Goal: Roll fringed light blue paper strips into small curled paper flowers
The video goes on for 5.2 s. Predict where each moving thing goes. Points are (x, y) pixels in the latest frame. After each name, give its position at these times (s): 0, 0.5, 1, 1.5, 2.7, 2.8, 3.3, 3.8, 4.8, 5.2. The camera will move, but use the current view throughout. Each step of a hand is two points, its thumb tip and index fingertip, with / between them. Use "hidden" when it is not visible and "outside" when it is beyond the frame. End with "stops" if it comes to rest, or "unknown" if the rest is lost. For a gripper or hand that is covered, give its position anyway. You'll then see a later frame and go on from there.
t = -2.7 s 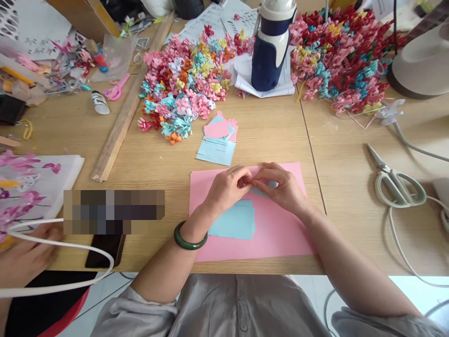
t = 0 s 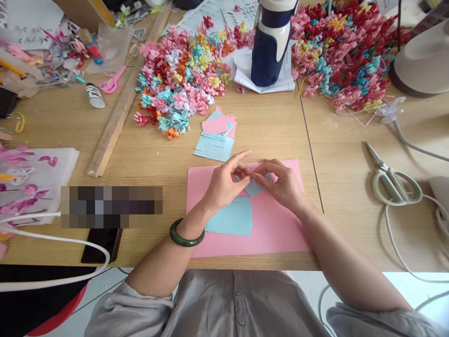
fringed light blue paper strip: (256, 185) (256, 187) (257, 182) (254, 183) (253, 175) (251, 172) (252, 165) (248, 170) (254, 167) (259, 174)
left hand: (252, 177)/(253, 151) (252, 179)/(256, 150) (251, 168)/(256, 166) (255, 169)/(254, 177) (248, 165)/(252, 159) (239, 156)/(242, 154) (257, 171)/(256, 175) (257, 168)/(258, 170) (268, 183)/(265, 184) (244, 158)/(246, 157)
right hand: (252, 175)/(253, 176) (252, 174)/(254, 182) (257, 171)/(256, 172) (256, 172)/(254, 175) (257, 169)/(259, 174) (258, 169)/(259, 172) (258, 170)/(260, 170) (256, 171)/(256, 173) (259, 168)/(257, 173) (265, 172)/(262, 178)

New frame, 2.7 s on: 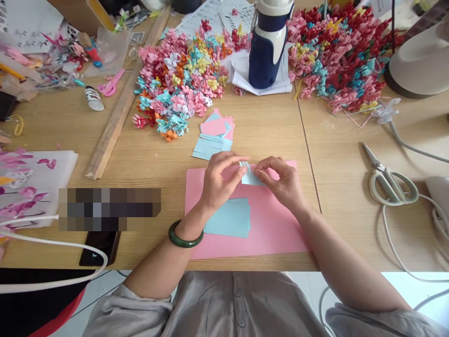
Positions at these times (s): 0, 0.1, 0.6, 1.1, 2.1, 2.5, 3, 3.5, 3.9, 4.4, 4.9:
fringed light blue paper strip: (250, 176) (248, 174) (250, 167) (245, 171) (252, 168) (256, 175) (261, 179) (264, 178) stops
left hand: (246, 167)/(249, 161) (236, 158)/(239, 156) (254, 172)/(254, 176) (254, 169)/(255, 171) (265, 184)/(263, 185) (241, 159)/(243, 159) (251, 172)/(250, 178) (252, 170)/(251, 181) (253, 173)/(255, 175) (251, 171)/(255, 176) (254, 175)/(253, 177)

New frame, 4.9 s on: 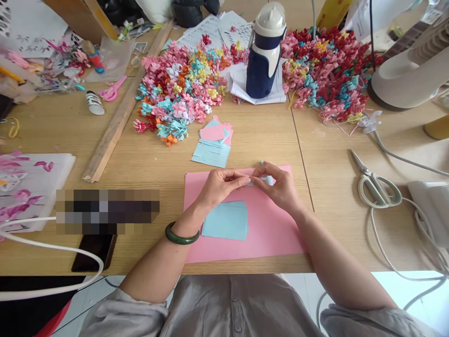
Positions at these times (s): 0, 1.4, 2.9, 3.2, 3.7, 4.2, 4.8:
left hand: (251, 179)/(250, 180) (250, 175)/(254, 173) (249, 177)/(249, 177) (247, 172)/(250, 171) (242, 176)/(245, 178) (249, 176)/(254, 172) (247, 174)/(250, 177)

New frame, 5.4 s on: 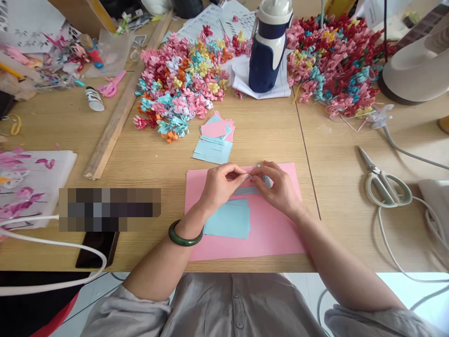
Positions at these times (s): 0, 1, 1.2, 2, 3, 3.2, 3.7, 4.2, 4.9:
fringed light blue paper strip: (260, 182) (260, 184) (259, 184) (251, 183) (254, 182) (254, 181) (254, 183) (256, 184) (255, 175)
left hand: (250, 176)/(247, 178) (254, 182)/(250, 170) (253, 181)/(254, 172) (250, 170)/(250, 175) (250, 177)/(252, 172) (250, 171)/(252, 173) (252, 172)/(250, 179) (250, 178)/(250, 176) (239, 164)/(241, 164)

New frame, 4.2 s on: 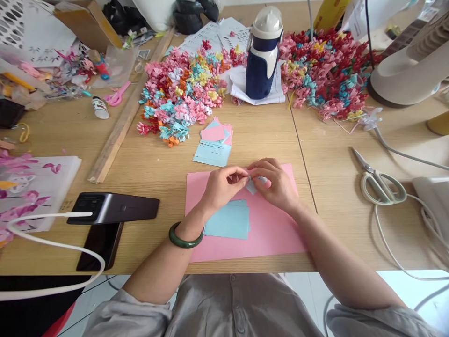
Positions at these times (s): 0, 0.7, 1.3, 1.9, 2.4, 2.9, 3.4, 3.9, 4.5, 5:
fringed light blue paper strip: (254, 184) (252, 176) (248, 170) (246, 169) (247, 170) (248, 169) (256, 173) (256, 184) (256, 185) (250, 187)
left hand: (248, 179)/(248, 177) (237, 164)/(239, 165) (252, 176)/(251, 181) (252, 173)/(251, 174) (254, 175)/(253, 179) (253, 173)/(252, 176) (243, 164)/(242, 170) (244, 173)/(244, 175) (244, 174)/(252, 164) (246, 176)/(253, 170)
right hand: (254, 178)/(248, 181) (254, 170)/(255, 174) (253, 172)/(251, 172) (255, 167)/(249, 168) (251, 173)/(252, 174) (257, 166)/(250, 170) (260, 174)/(256, 179) (262, 181)/(261, 188) (249, 179)/(248, 180) (251, 177)/(252, 181)

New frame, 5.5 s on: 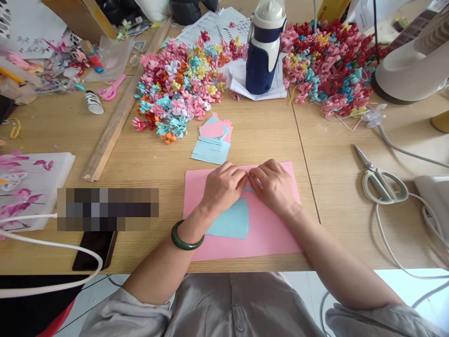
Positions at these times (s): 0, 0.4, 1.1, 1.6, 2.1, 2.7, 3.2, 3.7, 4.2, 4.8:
fringed light blue paper strip: (248, 187) hidden hidden (248, 177) (259, 175) stops
left hand: (244, 174)/(245, 179) (248, 176)/(243, 184) (244, 174)/(243, 178) (244, 172)/(246, 174) (249, 171)/(249, 177) (248, 174)/(247, 175) (245, 170)/(250, 170) (250, 173)/(251, 169) (247, 171)/(249, 174) (248, 172)/(247, 175)

